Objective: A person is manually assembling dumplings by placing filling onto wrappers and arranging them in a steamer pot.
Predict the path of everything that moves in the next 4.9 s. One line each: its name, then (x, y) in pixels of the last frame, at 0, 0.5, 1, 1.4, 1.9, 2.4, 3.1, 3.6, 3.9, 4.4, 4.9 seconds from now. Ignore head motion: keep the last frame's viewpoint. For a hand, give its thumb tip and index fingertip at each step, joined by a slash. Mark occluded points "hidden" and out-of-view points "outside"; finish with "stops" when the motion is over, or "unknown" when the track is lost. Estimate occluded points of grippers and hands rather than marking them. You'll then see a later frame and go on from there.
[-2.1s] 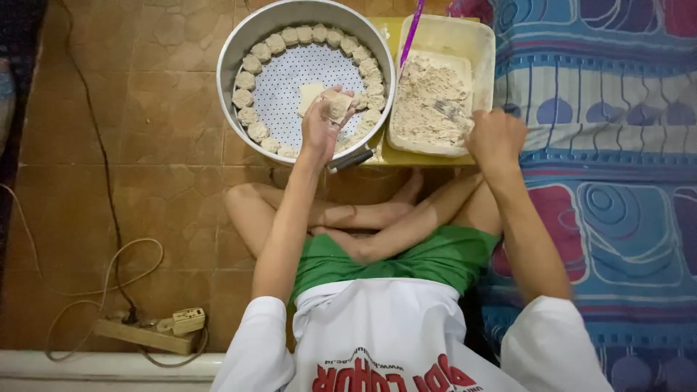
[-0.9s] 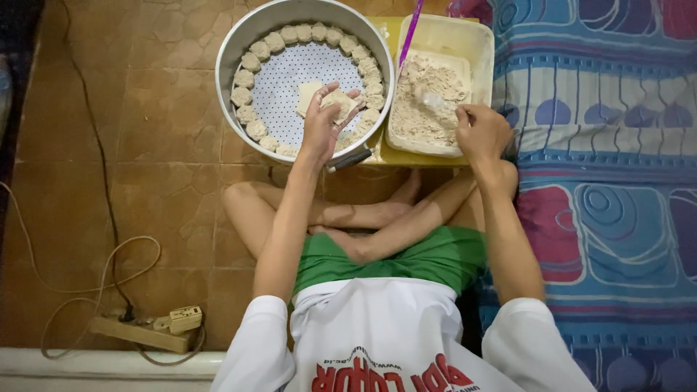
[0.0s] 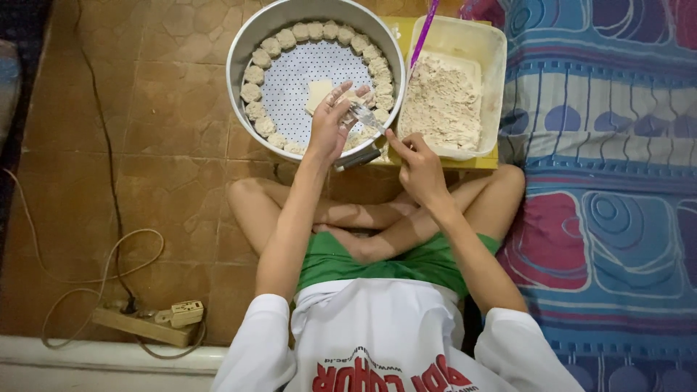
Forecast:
left hand: (347, 102)/(350, 83) (345, 100)/(344, 78) (341, 99)/(339, 77) (342, 101)/(341, 75) (339, 102)/(344, 78) (338, 100)/(333, 74) (334, 102)/(333, 79) stops

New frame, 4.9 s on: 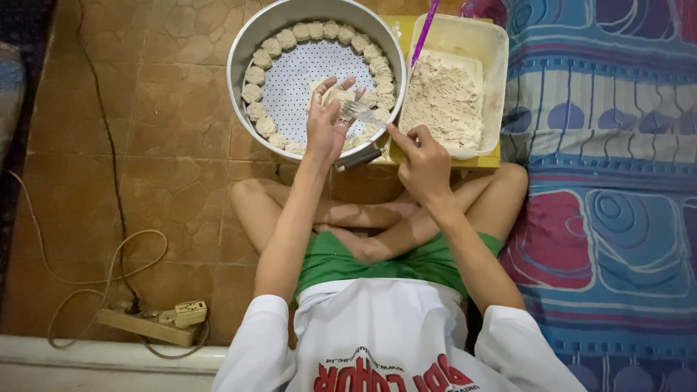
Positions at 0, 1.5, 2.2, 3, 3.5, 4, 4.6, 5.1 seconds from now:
metal fork: (376, 120) (448, 107) (480, 115) (471, 116) (465, 114) (481, 108) (471, 108) (442, 109)
right hand: (411, 154)/(387, 126) (470, 138)/(454, 115) (506, 113)/(511, 116) (484, 124)/(486, 130) (483, 118)/(479, 119) (500, 114)/(499, 104) (485, 117)/(483, 116) (455, 112)/(454, 107)

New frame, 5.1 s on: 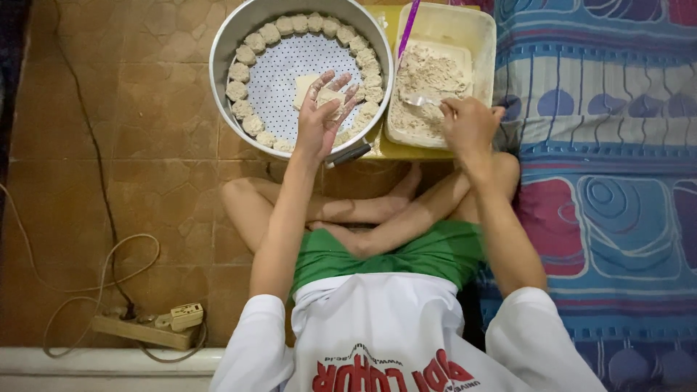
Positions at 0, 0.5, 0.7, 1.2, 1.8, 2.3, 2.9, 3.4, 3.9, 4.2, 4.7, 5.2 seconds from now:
metal fork: (431, 102) (460, 103) (450, 103) (446, 102) (441, 103) (367, 108) (362, 119) (363, 115) (370, 115) (367, 112) (362, 114) (358, 117)
left hand: (336, 104)/(330, 74) (334, 106)/(332, 74) (334, 105)/(331, 75) (335, 106)/(332, 75) (327, 93)/(331, 76) (315, 89)/(335, 76) (327, 95)/(328, 75) (326, 101)/(322, 71) (321, 104)/(334, 76) (317, 93)/(328, 77) stops
right hand: (445, 106)/(444, 101) (475, 106)/(477, 104) (465, 105)/(465, 107) (459, 107)/(460, 103) (451, 109)/(449, 106) (393, 131)/(377, 116) (398, 144)/(371, 122) (404, 150)/(378, 122) (409, 138)/(384, 116) (405, 134)/(380, 118) (396, 138)/(375, 117) (394, 143)/(371, 120)

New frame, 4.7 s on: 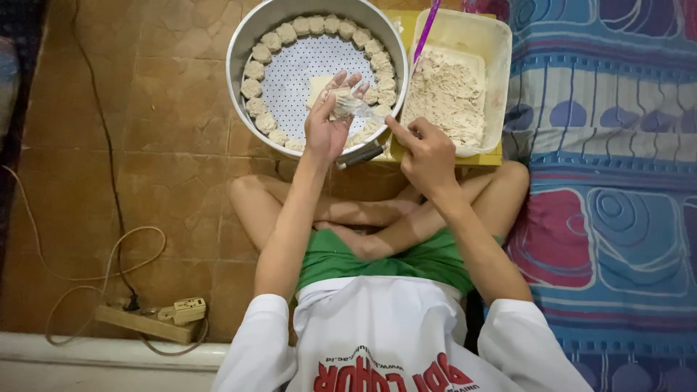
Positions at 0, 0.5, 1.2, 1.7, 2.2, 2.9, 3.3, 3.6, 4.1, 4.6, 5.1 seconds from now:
left hand: (333, 95)/(342, 74) (329, 96)/(340, 73) (327, 96)/(335, 69) (336, 101)/(333, 74) (332, 100)/(331, 73) (330, 99)/(334, 73) (322, 91)/(334, 76) (322, 93)/(337, 74) (321, 92)/(340, 73) (319, 101)/(336, 71) (325, 98)/(327, 68)
right hand: (407, 139)/(386, 118) (404, 144)/(382, 121) (415, 148)/(390, 122) (414, 138)/(394, 117) (414, 152)/(389, 124) (416, 150)/(389, 124) (412, 150)/(388, 124) (408, 153)/(383, 129) (401, 147)/(375, 126) (416, 149)/(390, 123) (416, 153)/(388, 127)

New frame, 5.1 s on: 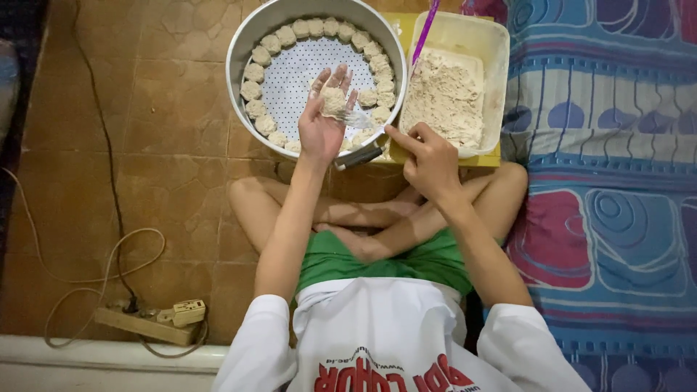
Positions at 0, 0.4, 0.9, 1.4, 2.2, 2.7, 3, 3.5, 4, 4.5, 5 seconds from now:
left hand: (325, 100)/(327, 70) (328, 95)/(332, 78) (328, 96)/(331, 77) (327, 97)/(332, 76) (328, 96)/(327, 71) (316, 86)/(332, 83) (318, 85)/(330, 84) (323, 90)/(330, 70) (321, 87)/(329, 83) (325, 89)/(329, 82) (323, 91)/(338, 74)

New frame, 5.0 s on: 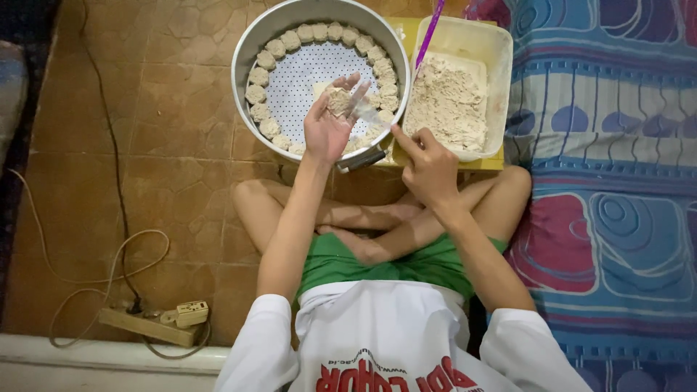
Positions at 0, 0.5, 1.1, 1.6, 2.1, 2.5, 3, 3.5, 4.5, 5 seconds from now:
metal fork: (380, 121) (375, 125) (373, 127) (372, 129) (372, 129) (369, 132) (378, 126) stops
left hand: (326, 93)/(340, 77) (323, 93)/(332, 81) (324, 94)/(330, 91) (324, 93)/(329, 90) (324, 94)/(329, 91) (322, 92)/(328, 81) (325, 93)/(332, 86) (322, 94)/(326, 87) (328, 96)/(333, 91) (328, 96)/(332, 91)
right hand: (413, 156)/(389, 129) (408, 158)/(384, 133) (403, 157)/(379, 135) (405, 159)/(379, 137) (404, 158)/(379, 137) (402, 160)/(376, 140) (406, 156)/(384, 132) stops

